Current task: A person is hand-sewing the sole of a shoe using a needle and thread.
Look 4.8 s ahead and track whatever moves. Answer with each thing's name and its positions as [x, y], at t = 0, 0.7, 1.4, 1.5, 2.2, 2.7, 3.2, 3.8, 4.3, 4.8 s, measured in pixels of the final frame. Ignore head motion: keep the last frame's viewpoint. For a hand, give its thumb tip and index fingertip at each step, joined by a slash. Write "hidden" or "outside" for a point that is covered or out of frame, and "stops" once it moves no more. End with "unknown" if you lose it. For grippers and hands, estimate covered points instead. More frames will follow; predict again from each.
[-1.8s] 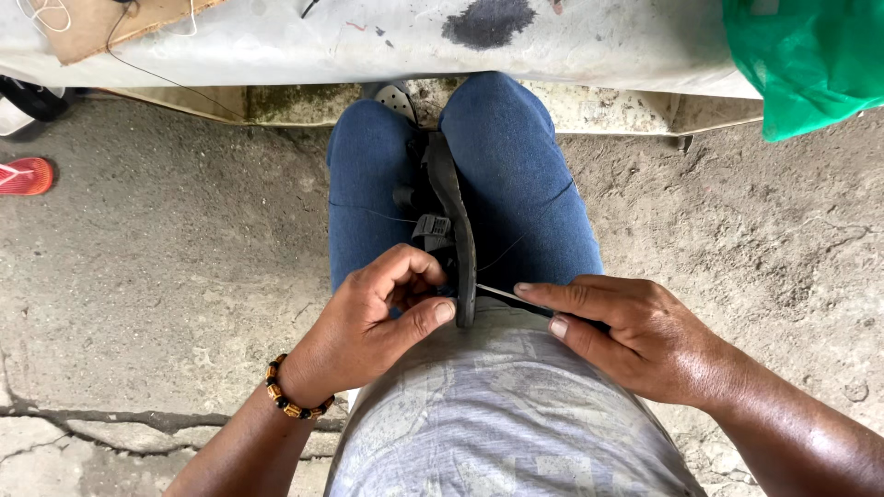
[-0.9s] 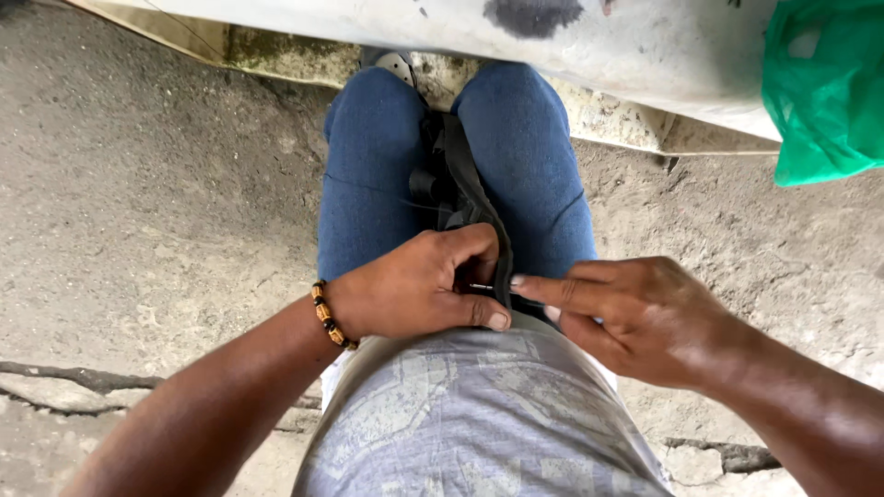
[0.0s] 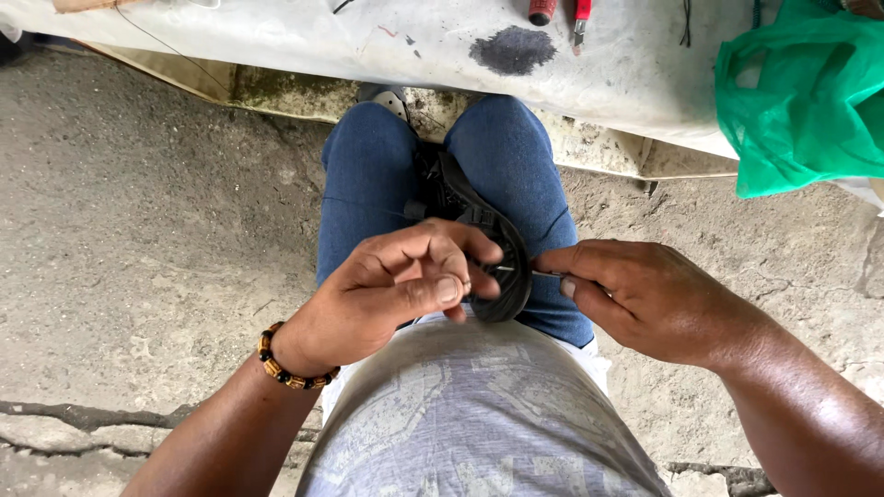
black sandal: [481, 235] [487, 245] [505, 261] [506, 267] [496, 273] stops
sewing awl: [573, 279] [571, 269] [580, 280] [578, 274] [535, 259] [544, 264] [570, 278] [616, 323] [793, 304] [866, 315]
black sewing thread: [467, 283] [481, 271] [531, 265] [543, 262] [520, 232] [427, 229] [515, 255] [556, 261] outside [693, 278]
left hand: [463, 288]/[462, 296] [477, 283]/[502, 270] [493, 273]/[512, 276] [500, 277]/[515, 264] [490, 259]/[508, 218] [352, 211]/[342, 177] [473, 260]/[480, 241] [470, 255]/[488, 241] [456, 264]/[488, 250] [456, 264]/[488, 251]
right hand: [569, 288]/[535, 263] [545, 276]/[541, 266] [538, 281]/[577, 293] [531, 279]/[573, 290] [480, 285]/[519, 270] [528, 280]/[530, 271] [564, 273]/[545, 255] [605, 297]/[578, 281] outside outside

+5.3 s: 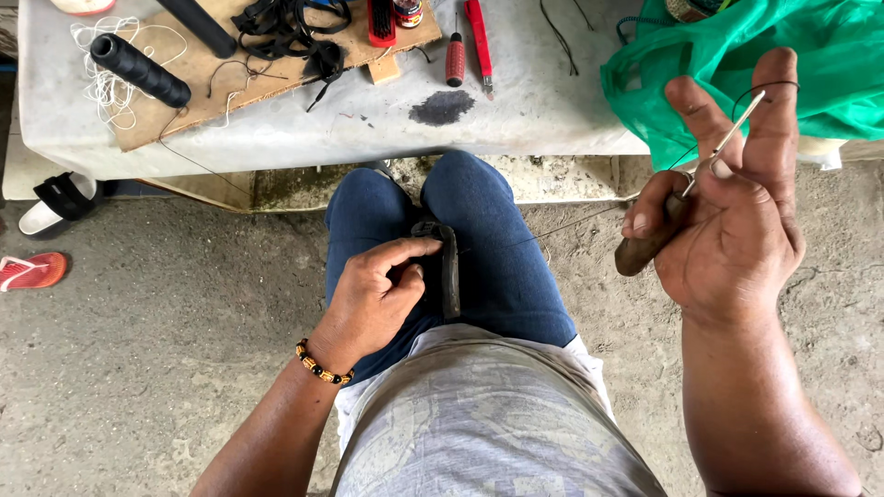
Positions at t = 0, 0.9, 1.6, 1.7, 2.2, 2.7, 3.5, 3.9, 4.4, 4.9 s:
black sandal: [445, 266] [439, 262] [437, 256] [434, 255] [409, 252] [425, 258] [443, 263] [442, 276] stops
sewing awl: [678, 203] [547, 261] [480, 248] [474, 247] [452, 268] [449, 257] [474, 249] [529, 256] [501, 289] [499, 293]
black sewing thread: [580, 220] [479, 256] hidden hidden hidden hidden hidden [488, 215] hidden hidden
left hand: [414, 267]/[441, 249] [431, 261]/[434, 244] [425, 260]/[425, 248] [422, 261]/[425, 249] [408, 279]/[412, 269] [417, 269]/[421, 260] [443, 271]/[403, 275] [386, 253]/[376, 257] [440, 293]/[419, 261] [440, 295]/[426, 271]
right hand: [705, 170]/[772, 62] [535, 235]/[522, 264] [448, 278]/[469, 264] [445, 281]/[469, 263] [426, 293]/[449, 279] [421, 275]/[446, 272] [448, 281]/[479, 271] [510, 235]/[508, 221] [506, 294]/[478, 261] [505, 296]/[475, 275]

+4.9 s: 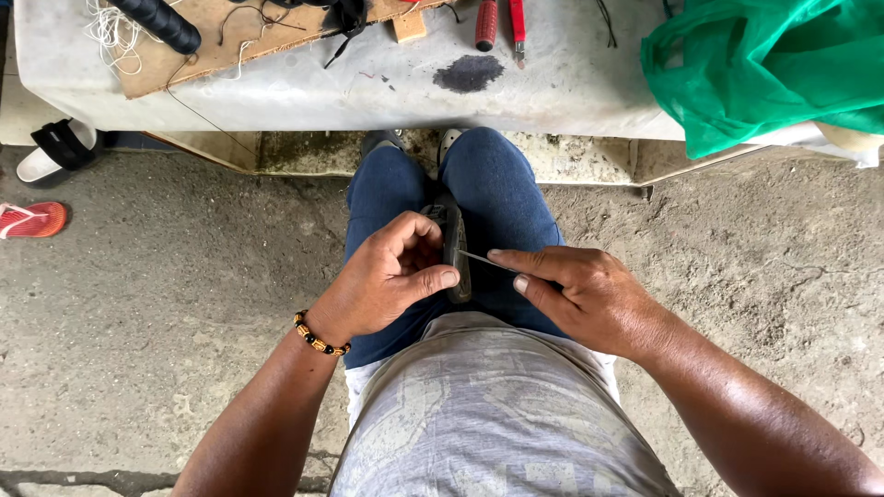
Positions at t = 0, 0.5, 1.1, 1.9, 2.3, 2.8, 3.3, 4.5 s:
black sandal: [450, 251] [464, 257] [480, 251] [479, 252] [470, 247] [468, 253] stops
sewing awl: [517, 272] [528, 267] [537, 247] [532, 246] [534, 242] [548, 276] [533, 258] [585, 285]
left hand: [456, 270]/[442, 244] [476, 272]/[463, 246] [481, 268]/[465, 244] [465, 258]/[474, 235] [474, 249]/[469, 223] [460, 249]/[469, 229] [414, 265]/[459, 226] [473, 242]/[483, 200]
right hand: [523, 276]/[493, 252] [547, 271]/[500, 254] [546, 251]/[514, 239] [501, 247]/[518, 252] [493, 264]/[530, 251] [541, 251]/[524, 270] [524, 250]/[507, 238] [584, 266]/[546, 271]

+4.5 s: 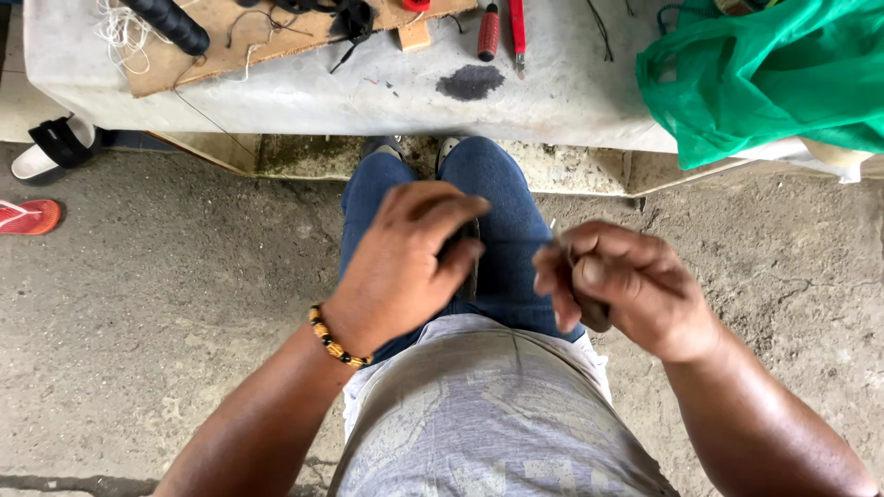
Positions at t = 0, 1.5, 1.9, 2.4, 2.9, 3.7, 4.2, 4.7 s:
black sandal: [468, 260] [457, 228] [455, 297] [455, 297] [457, 266] stops
sewing awl: [583, 287] [636, 225] [588, 239] [597, 224] [503, 256] [521, 263] [578, 277] hidden
black sewing thread: [514, 242] [543, 210] [519, 230] [502, 236] hidden hidden [626, 203] [600, 173]
left hand: [474, 246]/[484, 205] [494, 268]/[465, 263] [486, 250]/[477, 267] [463, 212]/[466, 220] [430, 237]/[443, 226] [441, 244]/[454, 231] [599, 237]/[597, 225] [447, 252]/[447, 246]
right hand: [582, 268]/[546, 273] [594, 211]/[572, 209] [540, 246]/[544, 225] [538, 228]/[526, 220] [472, 276]/[481, 265] [498, 278]/[504, 294] [558, 220]/[549, 226] [599, 210]/[594, 170]

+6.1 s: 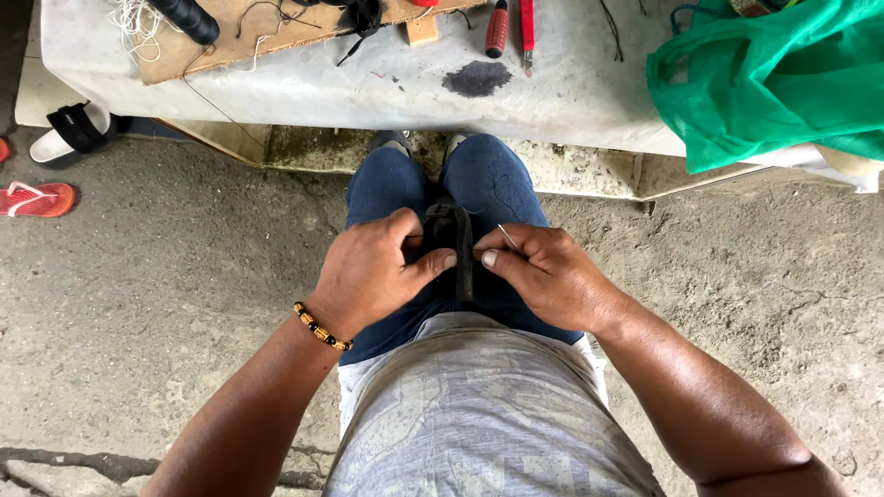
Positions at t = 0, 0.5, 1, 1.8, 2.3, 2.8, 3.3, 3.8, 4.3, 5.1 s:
black sandal: [457, 251] [460, 250] [455, 253] [451, 242] [455, 240] [445, 236] [448, 238] [468, 240] stops
sewing awl: [518, 250] [623, 245] [618, 239] [611, 201] [590, 196] [515, 232] [521, 237] [527, 232] [517, 226] [527, 220]
black sewing thread: [479, 242] [536, 252] [533, 249] [541, 223] [515, 215] [515, 215] [515, 215] [515, 215] [515, 215] [508, 211]
left hand: [449, 252]/[415, 243] [454, 247]/[423, 240] [409, 222]/[386, 185] [465, 247]/[459, 197] [482, 282]/[464, 195] [437, 233]/[433, 203] [438, 232]/[439, 217] [470, 242]/[450, 227] [482, 244]/[460, 223] [449, 231]/[448, 217]
right hand: [486, 249]/[468, 251] [609, 208]/[577, 235] [603, 193]/[579, 238] [589, 175]/[569, 215] [569, 177]/[552, 174] [512, 235]/[488, 209] [519, 243]/[490, 221] [560, 244]/[505, 227] [533, 232]/[491, 219] [497, 225]/[535, 227]

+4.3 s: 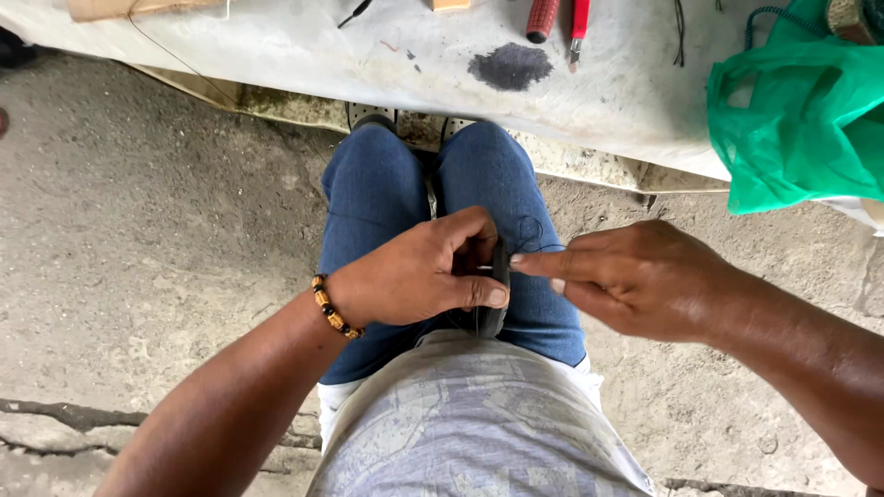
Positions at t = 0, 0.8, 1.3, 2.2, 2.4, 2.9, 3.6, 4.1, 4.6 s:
black sandal: [492, 280] [491, 277] [477, 276] [466, 276] [466, 277] [473, 277] [470, 276] stops
sewing awl: [546, 272] [556, 262] [604, 283] [542, 258] [549, 259] [556, 264] [656, 289] [554, 258] [554, 262]
black sewing thread: [528, 231] [525, 227] [528, 248] [514, 223] [525, 223] [525, 225] hidden hidden hidden
left hand: [507, 296]/[482, 266] [470, 276]/[474, 266] [503, 299]/[500, 217] [394, 237]/[392, 196] [441, 262]/[449, 229] [461, 259]/[467, 243] [438, 258]/[465, 245] [448, 266]/[466, 245] [440, 272]/[421, 286]
right hand: [563, 282]/[516, 260] [521, 264]/[562, 268] [574, 258]/[561, 285] [538, 255]/[521, 247] [540, 251]/[521, 242] [545, 264]/[534, 254] [710, 232]/[701, 223] [522, 262]/[513, 235] [522, 268]/[517, 216]

